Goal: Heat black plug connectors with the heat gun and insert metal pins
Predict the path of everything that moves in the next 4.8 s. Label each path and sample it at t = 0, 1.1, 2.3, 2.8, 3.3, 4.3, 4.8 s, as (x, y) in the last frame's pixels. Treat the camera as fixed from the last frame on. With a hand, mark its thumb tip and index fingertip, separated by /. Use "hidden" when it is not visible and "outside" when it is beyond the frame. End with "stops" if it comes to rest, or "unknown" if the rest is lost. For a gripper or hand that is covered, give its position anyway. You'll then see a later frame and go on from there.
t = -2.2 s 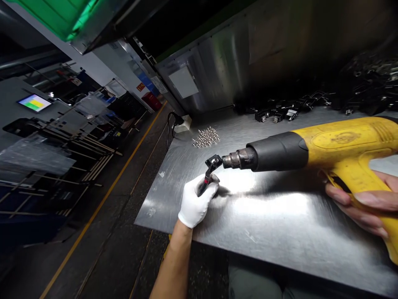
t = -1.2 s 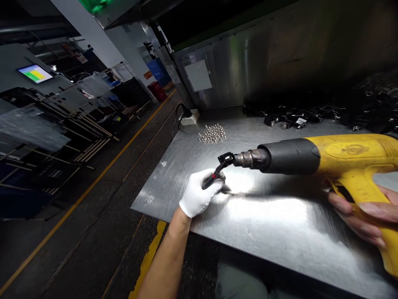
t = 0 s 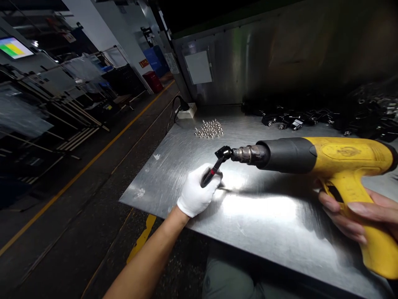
red and black cutting pliers: (212, 172) (215, 167) (219, 165) (219, 167) (218, 167) (211, 177) (207, 178)
black plug connector: (224, 153) (221, 147) (222, 144) (222, 147) (220, 147) (225, 160) (223, 165)
left hand: (219, 176)/(220, 180) (223, 169)/(220, 175) (229, 166)/(222, 169) (233, 168)/(221, 167) (235, 168)/(217, 165) (223, 180)/(225, 185) (217, 186)/(220, 195)
right hand: (349, 208)/(331, 206) (353, 206)/(332, 204) (356, 206)/(327, 193) (354, 205)/(324, 190) (353, 205)/(323, 189) (359, 201)/(332, 205) (355, 207)/(331, 209)

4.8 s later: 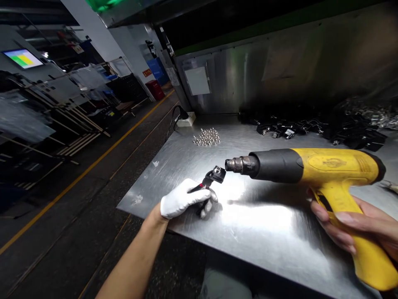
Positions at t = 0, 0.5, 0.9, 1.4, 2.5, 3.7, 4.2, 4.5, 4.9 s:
yellow heat gun: (323, 171) (323, 171) (322, 172) (322, 172) (318, 173) (237, 171) (172, 172) (171, 173) (167, 167)
red and black cutting pliers: (203, 186) (204, 186) (203, 185) (203, 186) (200, 188) (149, 236) outside outside (178, 236)
black plug connector: (218, 174) (220, 174) (221, 174) (220, 175) (215, 182) (164, 211) (79, 295) (95, 285) (195, 212)
small metal insert: (217, 171) (220, 171) (220, 171) (221, 171) (215, 177) (162, 207) (78, 290) (93, 281) (194, 209)
left hand: (213, 194)/(215, 202) (210, 195)/(215, 203) (210, 195)/(214, 203) (210, 194)/(214, 204) (203, 198)/(212, 210) (139, 250)/(169, 254) outside outside (181, 245)/(191, 255)
right hand: (340, 214)/(321, 217) (338, 218)/(321, 217) (338, 217)/(322, 216) (339, 218)/(322, 214) (337, 220)/(320, 218) (234, 204)/(241, 211) (161, 189)/(169, 186) (165, 193)/(174, 185) (243, 189)/(249, 180)

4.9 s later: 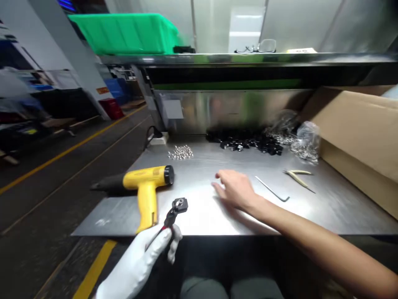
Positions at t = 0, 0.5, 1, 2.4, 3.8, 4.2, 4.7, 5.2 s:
red and black cutting pliers: (167, 226) (214, 189) (211, 190) (218, 188) (222, 192) (223, 193) (225, 194) (228, 194)
black plug connector: (180, 204) (225, 179) (219, 184) (227, 184) (231, 185) (232, 184) stops
metal hex key: (272, 190) (269, 181) (257, 177) (259, 180) (261, 184) (261, 185) (263, 186) (263, 189)
small metal insert: (180, 203) (228, 180) (221, 187) (230, 186) (233, 187) (235, 187) (236, 187) (238, 185)
left hand: (172, 229)/(178, 242) (219, 192)/(213, 192) (215, 194)/(209, 194) (222, 192)/(212, 195) (227, 195)/(215, 201) (229, 195)/(217, 203) (232, 195)/(217, 203) (236, 196)/(219, 203)
right hand: (215, 184)/(218, 179) (268, 185)/(268, 188) (254, 182)/(250, 185) (253, 183)/(248, 185) (254, 186)/(250, 189) (255, 186)/(250, 189) (256, 187)/(251, 190) (257, 189)/(250, 190)

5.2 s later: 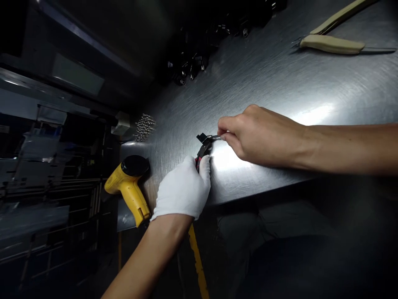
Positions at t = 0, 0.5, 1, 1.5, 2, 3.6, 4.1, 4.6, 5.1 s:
red and black cutting pliers: (200, 158) (193, 161) (192, 159) (193, 159) (192, 155) outside (349, 207) (265, 175) (209, 154)
black plug connector: (202, 138) (205, 141) (209, 146) (210, 146) (208, 141) outside hidden hidden hidden
metal hex key: (230, 137) (232, 134) (232, 138) (228, 136) (229, 129) (228, 99) (230, 102) (229, 122) (229, 136)
small metal insert: (210, 138) (211, 143) (216, 149) (218, 148) (215, 142) (222, 102) (217, 104) (214, 121) (213, 131)
left hand: (207, 158)/(196, 172) (203, 163)/(190, 177) (190, 164)/(185, 167) (191, 164)/(185, 166) (191, 161)/(185, 167) outside outside unknown
right hand: (228, 136)/(222, 140) (230, 134)/(224, 140) (223, 142)/(235, 145) (221, 140)/(237, 142) (222, 133)/(236, 135) (224, 97)/(241, 107) (223, 96)/(246, 101) (235, 123)/(239, 127) (241, 142)/(228, 133)

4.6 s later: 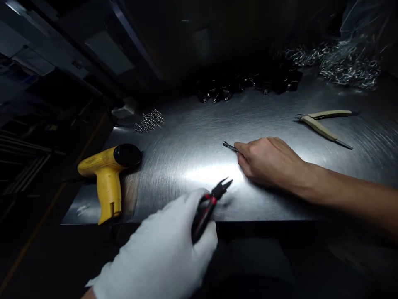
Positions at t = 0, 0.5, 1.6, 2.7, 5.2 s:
red and black cutting pliers: (255, 206) (212, 170) (208, 168) (206, 166) (67, 204)
metal hex key: (238, 150) (236, 160) (238, 154) (240, 155) hidden
small metal insert: (226, 145) (222, 153) (219, 153) (220, 152) (61, 191)
right hand: (244, 153)/(243, 157) (244, 170)/(233, 159) (241, 156)/(228, 152) (243, 158)/(228, 151) unknown

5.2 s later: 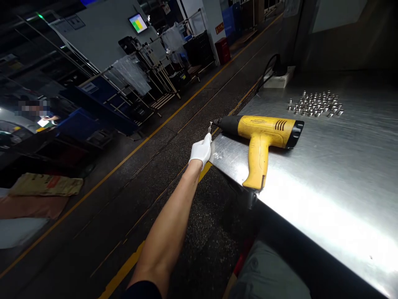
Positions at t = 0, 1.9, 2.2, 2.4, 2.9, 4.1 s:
red and black cutting pliers: (208, 135) hidden hidden hidden (313, 225) outside
small metal insert: (211, 124) hidden hidden hidden hidden outside

